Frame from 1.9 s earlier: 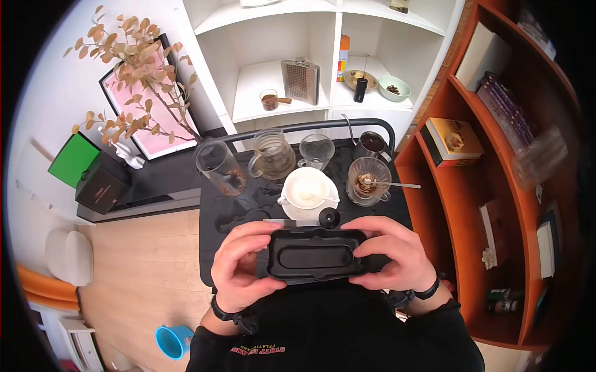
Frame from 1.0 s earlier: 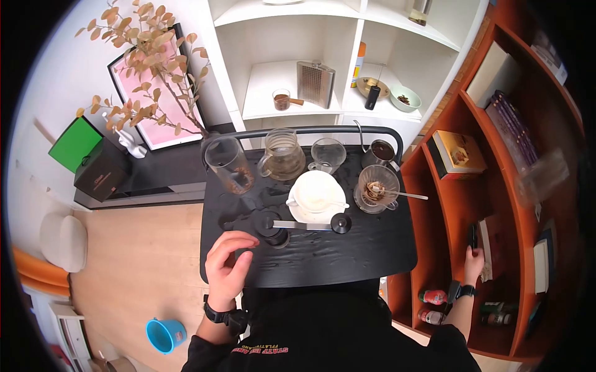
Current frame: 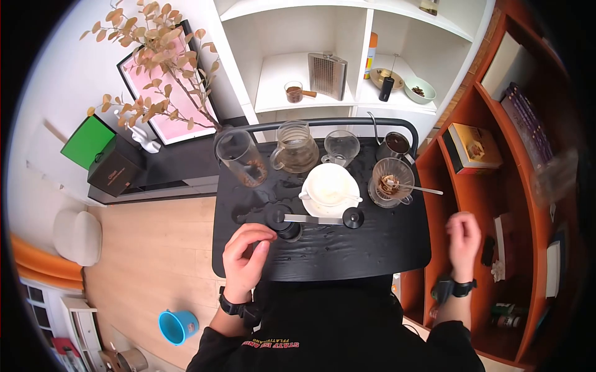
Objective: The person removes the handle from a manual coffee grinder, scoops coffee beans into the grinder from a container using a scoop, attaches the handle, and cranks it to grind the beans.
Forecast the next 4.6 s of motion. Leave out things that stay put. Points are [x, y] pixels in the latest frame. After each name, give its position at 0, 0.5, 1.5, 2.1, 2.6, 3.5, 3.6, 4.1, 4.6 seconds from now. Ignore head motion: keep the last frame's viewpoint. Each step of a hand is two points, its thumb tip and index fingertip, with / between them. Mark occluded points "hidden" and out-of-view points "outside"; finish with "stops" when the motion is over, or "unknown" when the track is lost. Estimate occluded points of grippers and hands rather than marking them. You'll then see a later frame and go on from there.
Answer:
black coffee grinder body: [287, 228] [287, 228] [283, 226] [292, 222] [291, 222] [291, 219] [291, 219] [289, 215] hidden
metal crank handle with black lid and knob: [315, 219] [315, 219] [315, 219] [321, 212] [321, 212] [322, 207] stops
left hand: [268, 243]/[271, 237] [272, 237]/[269, 225] [282, 236]/[274, 226] [295, 230]/[280, 218] [292, 233]/[281, 218] [294, 229]/[282, 213] [293, 227]/[280, 210] [292, 228]/[278, 210] [325, 223]/[307, 165]
right hand: [453, 219]/[452, 223] [375, 231]/[377, 230] [350, 228]/[351, 205] [357, 223]/[359, 199] [360, 223]/[361, 198] [356, 215]/[358, 191] [355, 211]/[356, 188] [360, 213]/[363, 186] [334, 217]/[334, 169]

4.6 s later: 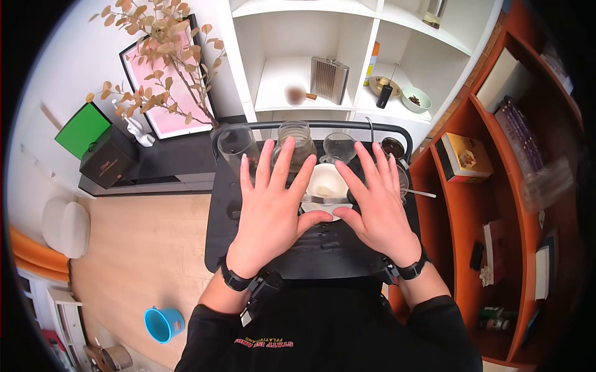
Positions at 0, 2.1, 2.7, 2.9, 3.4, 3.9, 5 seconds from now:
metal crank handle with black lid and knob: [324, 200] [324, 200] [324, 200] [324, 200] [324, 200] [289, 204] [346, 235]
left hand: [326, 217]/[313, 160] [330, 216]/[313, 157] [330, 215]/[314, 157] [330, 215]/[313, 157] [289, 222]/[266, 171] [303, 216]/[283, 184] [305, 219]/[284, 187]

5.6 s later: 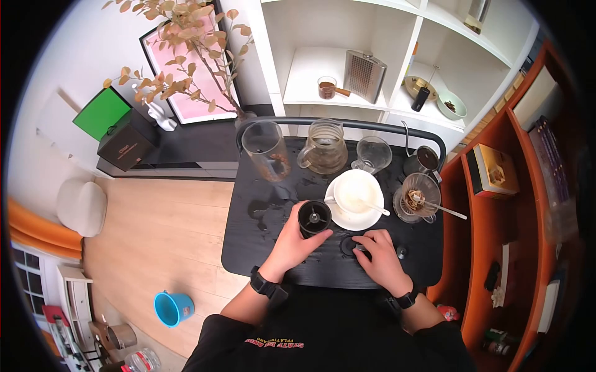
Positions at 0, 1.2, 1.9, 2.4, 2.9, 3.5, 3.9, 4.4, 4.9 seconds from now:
long black coffee scoop: hidden [261, 155] [264, 153] [262, 153] [255, 143] [235, 130] [257, 168] [278, 206] [279, 212]
left hand: [328, 233]/[316, 204] [257, 143]/[257, 141] [255, 141]/[256, 137] [251, 142]/[251, 137] [237, 134]/[237, 131] [192, 131]/[195, 128] [195, 165]/[199, 156] [221, 206]/[225, 204] [229, 217]/[233, 217]
right hand: [355, 252]/[355, 239] [303, 234]/[318, 198] [303, 239]/[316, 203] [304, 238]/[314, 205] [304, 237]/[315, 205] [303, 238]/[314, 204] [301, 236]/[314, 203] [300, 238]/[320, 206] [301, 238]/[316, 210]

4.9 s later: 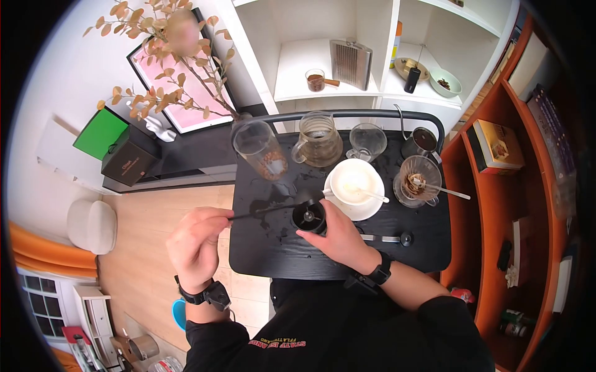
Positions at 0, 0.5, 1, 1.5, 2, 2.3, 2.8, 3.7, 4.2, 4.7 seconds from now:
black coffee grinder body: [309, 218] [309, 218] [310, 217] [309, 218] [310, 217] [311, 217] [307, 221] [309, 221] [312, 219] [308, 197]
metal crank handle with black lid and knob: [378, 238] [378, 238] [378, 238] [378, 238] [378, 235] [383, 245] [344, 222] [344, 220] [344, 226] [328, 230]
long black coffee scoop: [272, 210] [234, 143] [250, 158] stops
left hand: [221, 220]/[224, 220] [206, 142]/[206, 137] [225, 147]/[223, 140] [313, 245]/[299, 193] [326, 234]/[312, 199] [326, 233]/[313, 202] [325, 236]/[310, 198] [317, 223]/[311, 201] [329, 233]/[311, 198] [325, 206]/[309, 184]

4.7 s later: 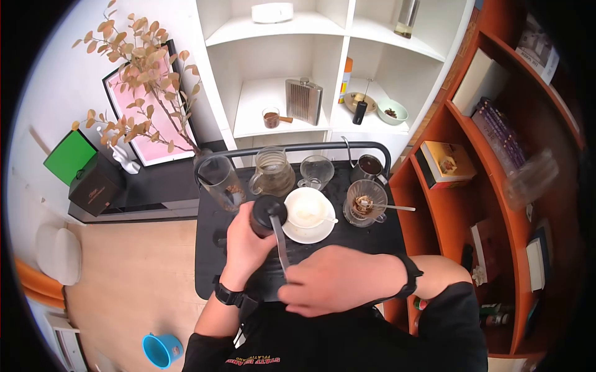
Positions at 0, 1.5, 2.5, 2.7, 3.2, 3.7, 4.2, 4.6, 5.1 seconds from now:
black coffee grinder body: [264, 220] [327, 275] [325, 277] [232, 217] [264, 216] [301, 239] [242, 233] [314, 282] [311, 278]
metal crank handle with black lid and knob: [281, 244] hidden [336, 268] [273, 229] [290, 253] [302, 259] [292, 221] [320, 248] [326, 238]
left hand: [280, 227]/[264, 209] [318, 279]/[316, 256] [309, 280]/[310, 256] [259, 239]/[243, 207] [279, 238]/[264, 211] [297, 256]/[291, 228] [265, 249]/[248, 214] [307, 289]/[308, 259] [308, 281]/[305, 253]
right hand: [293, 301]/[305, 288] [312, 250]/[310, 236] [322, 246]/[320, 236] [332, 275]/[326, 266] [322, 303]/[313, 296] [312, 297]/[306, 288] [329, 237]/[326, 226] [323, 227]/[320, 215] [329, 217]/[328, 208]

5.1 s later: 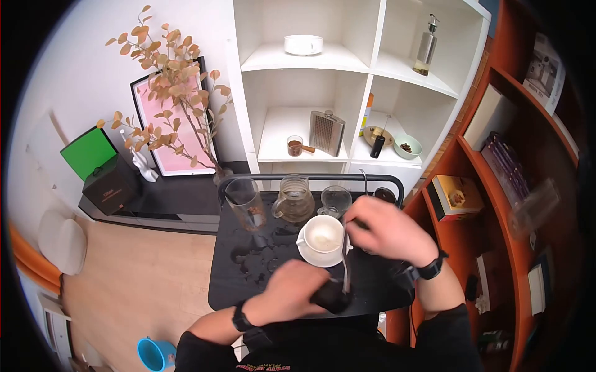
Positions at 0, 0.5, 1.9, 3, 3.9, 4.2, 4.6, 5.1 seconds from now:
black coffee grinder body: [327, 296] [314, 287] [329, 294] [302, 280] [309, 291] [316, 264] [278, 259] [330, 266]
metal crank handle with black lid and knob: [346, 259] [343, 250] [346, 258] [338, 245] [337, 251] [322, 276] [321, 246] [322, 300]
left hand: [323, 299]/[325, 273] [312, 291]/[312, 264] [323, 302]/[329, 274] [305, 291]/[301, 255] [305, 297]/[306, 268] [316, 278]/[309, 254] [296, 275]/[284, 243] [324, 277]/[323, 255]
right hand: [350, 242]/[349, 234] [354, 235]/[354, 229] [349, 235]/[349, 226] [348, 238]/[348, 230] [346, 235]/[346, 226] [319, 321]/[316, 312] [347, 253]/[350, 236] [305, 323]/[304, 301]

